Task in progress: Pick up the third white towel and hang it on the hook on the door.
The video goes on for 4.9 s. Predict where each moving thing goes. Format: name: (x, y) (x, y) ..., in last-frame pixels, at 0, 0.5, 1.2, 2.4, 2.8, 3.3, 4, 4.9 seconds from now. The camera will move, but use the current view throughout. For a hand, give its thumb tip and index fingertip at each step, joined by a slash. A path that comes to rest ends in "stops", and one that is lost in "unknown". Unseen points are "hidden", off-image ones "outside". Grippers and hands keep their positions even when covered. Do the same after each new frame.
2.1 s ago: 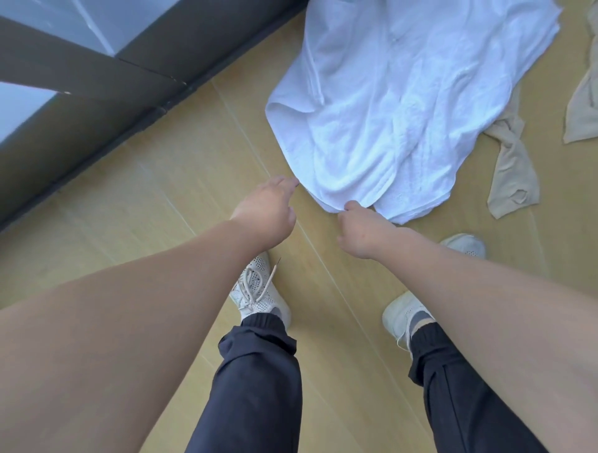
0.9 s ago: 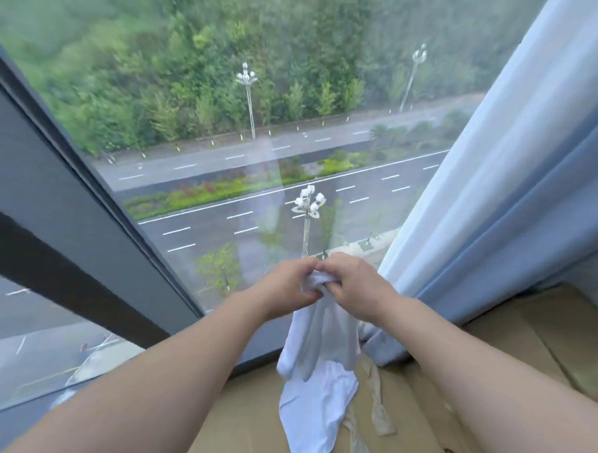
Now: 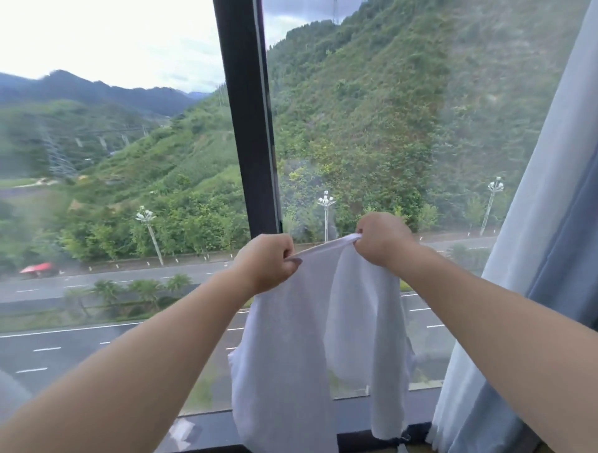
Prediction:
white towel: (318, 341) (248, 338) outside hidden hidden hidden hidden hidden
left hand: (298, 258)/(282, 259) (180, 246)/(165, 258) unknown
right hand: (368, 239)/(366, 243) (277, 235)/(288, 241) outside unknown

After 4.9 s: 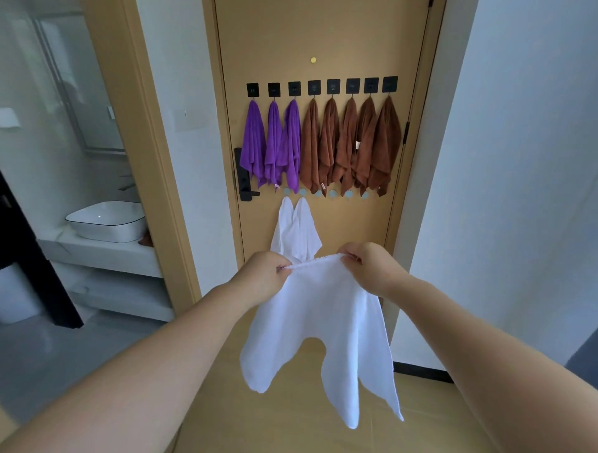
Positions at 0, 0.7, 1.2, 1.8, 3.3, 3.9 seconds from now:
white towel: (322, 327) (316, 262) (298, 243) (300, 228) (315, 228) (316, 235)
left hand: (284, 267)/(273, 281) (296, 218)/(295, 227) (282, 206)/(286, 210) (289, 205)/(292, 204) (310, 200)/(310, 193) (312, 211)/(316, 206)
right hand: (348, 253)/(336, 261) (336, 214)/(329, 221) (314, 202)/(309, 205) (320, 207)/(313, 207) (320, 204)/(319, 195) (310, 219)/(319, 209)

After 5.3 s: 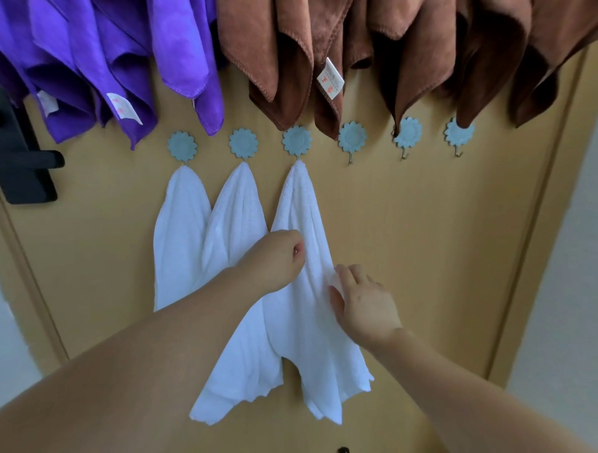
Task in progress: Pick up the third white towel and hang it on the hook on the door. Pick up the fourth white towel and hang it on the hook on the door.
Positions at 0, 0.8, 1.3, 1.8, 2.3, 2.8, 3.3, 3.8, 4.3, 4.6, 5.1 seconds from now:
left hand: (299, 248)/(297, 257) outside outside unknown
right hand: (333, 287)/(340, 276) outside unknown

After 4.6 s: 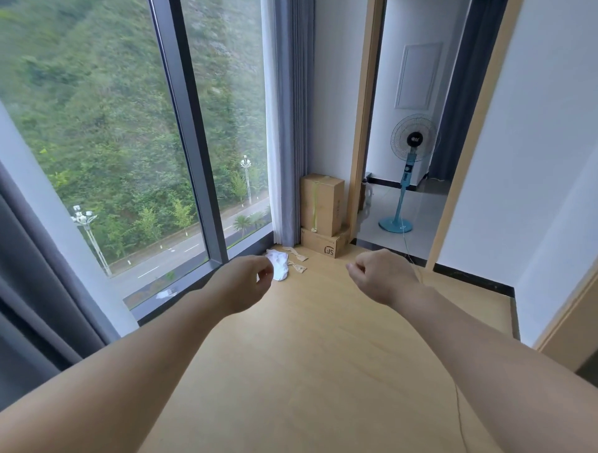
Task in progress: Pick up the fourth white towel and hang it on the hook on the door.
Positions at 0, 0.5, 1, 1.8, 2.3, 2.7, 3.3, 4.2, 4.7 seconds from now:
left hand: (267, 271)/(268, 276) (266, 228)/(268, 231) (269, 202)/(271, 205) (288, 191)/(290, 192) (270, 185)/(271, 186) (271, 185)/(273, 186) (278, 184)/(278, 185) (265, 210)/(264, 211) (274, 239)/(272, 240)
right hand: (348, 262)/(362, 281) (315, 220)/(324, 231) (308, 199)/(316, 208) (315, 186)/(320, 190) (292, 182)/(294, 186) (291, 182)/(292, 186) (294, 183)/(296, 186) (280, 205)/(280, 208) (285, 237)/(283, 239)

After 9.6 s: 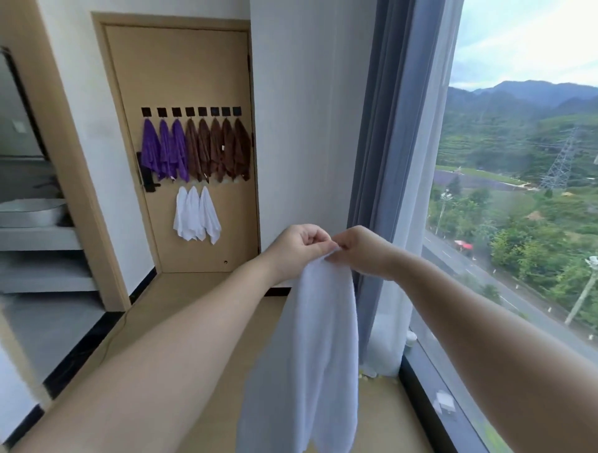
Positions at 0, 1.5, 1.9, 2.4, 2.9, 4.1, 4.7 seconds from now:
white towel: (306, 364) (218, 239) (211, 220) (191, 215) (187, 202) (203, 197) (212, 202)
left hand: (336, 246)/(334, 246) (188, 209)/(187, 211) (195, 196)/(196, 201) (181, 190)/(183, 190) (182, 185)/(184, 187) (197, 189)/(202, 185) (208, 195)/(208, 188)
right hand: (330, 259)/(337, 262) (224, 197)/(215, 201) (225, 192)/(227, 198) (208, 187)/(209, 188) (207, 185)/(205, 186) (211, 190)/(211, 187) (215, 196)/(216, 188)

